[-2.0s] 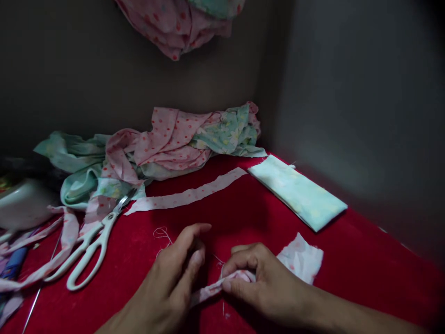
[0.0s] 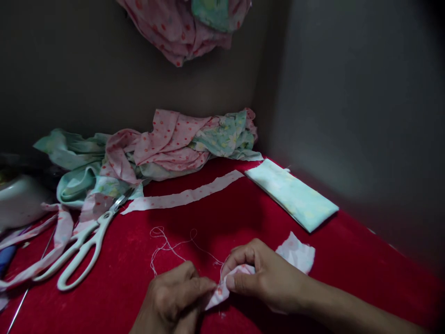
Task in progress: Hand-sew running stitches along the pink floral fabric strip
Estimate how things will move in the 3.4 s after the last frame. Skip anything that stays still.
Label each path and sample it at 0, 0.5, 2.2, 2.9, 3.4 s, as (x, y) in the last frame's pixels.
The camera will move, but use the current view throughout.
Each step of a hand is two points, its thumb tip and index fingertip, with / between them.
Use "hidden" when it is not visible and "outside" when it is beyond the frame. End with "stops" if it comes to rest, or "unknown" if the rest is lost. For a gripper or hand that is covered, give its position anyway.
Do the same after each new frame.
pink floral fabric strip: (243, 271) (242, 270) (245, 282) stops
sewing needle with white thread: (186, 247) (187, 246) (179, 244) (210, 275) hidden
left hand: (206, 293)/(219, 305) (208, 290)/(218, 309) (110, 191)/(112, 186) (204, 289)/(202, 312) unknown
right hand: (230, 285)/(223, 292) (228, 286)/(220, 289) (234, 298)/(216, 307) (237, 299)/(218, 309) (238, 301)/(217, 310)

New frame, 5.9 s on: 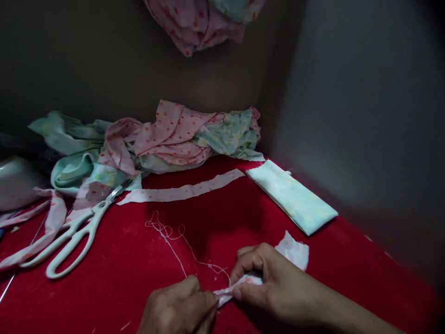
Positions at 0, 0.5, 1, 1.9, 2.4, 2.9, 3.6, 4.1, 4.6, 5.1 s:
pink floral fabric strip: (249, 280) (249, 280) (250, 278) (250, 274) (251, 275) (243, 278) (241, 281) (246, 288) stops
sewing needle with white thread: hidden hidden (185, 249) (186, 245) hidden hidden hidden hidden (206, 281) (185, 246)
right hand: (238, 294)/(227, 294) (233, 291)/(226, 293) (233, 291)/(229, 293) (232, 295)/(228, 301) (235, 297)/(232, 307) (226, 288)/(219, 293) (227, 291)/(217, 295) (227, 307)/(227, 322) (229, 309)/(230, 323) (226, 307)/(226, 321)

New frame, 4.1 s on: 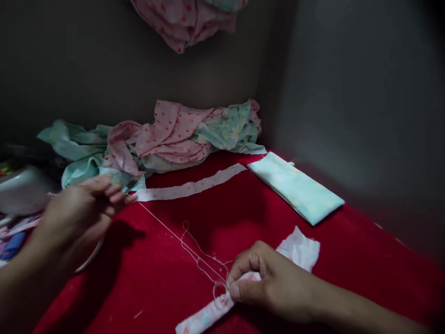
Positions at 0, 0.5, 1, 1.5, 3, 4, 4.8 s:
sewing needle with white thread: hidden (210, 271) (189, 240) (172, 234) (179, 238) stops
right hand: (232, 295)/(232, 309) (234, 296)/(235, 309) (231, 295)/(232, 308) (230, 295)/(226, 302) (230, 283)/(224, 288) stops

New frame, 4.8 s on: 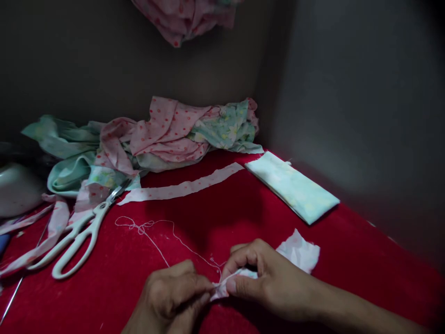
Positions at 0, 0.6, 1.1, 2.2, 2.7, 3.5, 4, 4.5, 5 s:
sewing needle with white thread: (174, 238) (174, 237) (174, 237) (206, 265) (169, 239) (207, 269) (165, 225) (177, 236) (181, 237)
left hand: (208, 289)/(219, 307) (208, 289)/(221, 310) (211, 291)/(219, 313) (194, 211)/(191, 230) (96, 169)/(87, 163) (196, 256)/(193, 273) (111, 176)/(106, 174) (141, 195)/(140, 190) (211, 278)/(221, 289)
right hand: (227, 286)/(219, 292) (225, 286)/(219, 298) (223, 292)/(217, 305) (226, 281)/(214, 287) (231, 288)/(216, 294) (231, 287)/(215, 294) (231, 290)/(216, 296) (230, 287)/(214, 293) (241, 285)/(231, 290)

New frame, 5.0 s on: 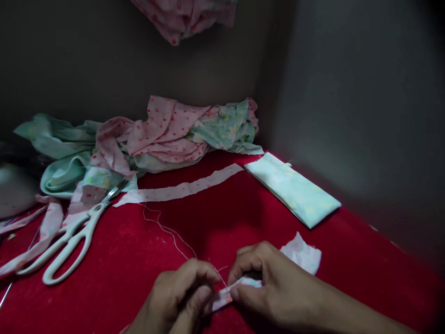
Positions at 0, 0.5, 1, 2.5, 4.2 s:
sewing needle with white thread: (177, 241) (186, 250) hidden (185, 250) (169, 260)
left hand: (208, 285)/(218, 297) (208, 294)/(217, 314) unknown
right hand: (239, 291)/(228, 297) (239, 293)/(231, 298) (238, 293)/(229, 297) (224, 298)/(218, 304) (234, 297)/(218, 304)

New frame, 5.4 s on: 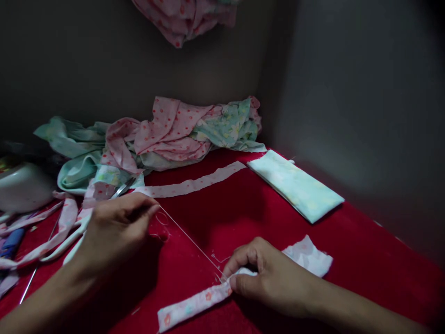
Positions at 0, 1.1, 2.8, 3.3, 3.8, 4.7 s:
pink floral fabric strip: (245, 272) (244, 270) (240, 278) (238, 281) (234, 281) (226, 284)

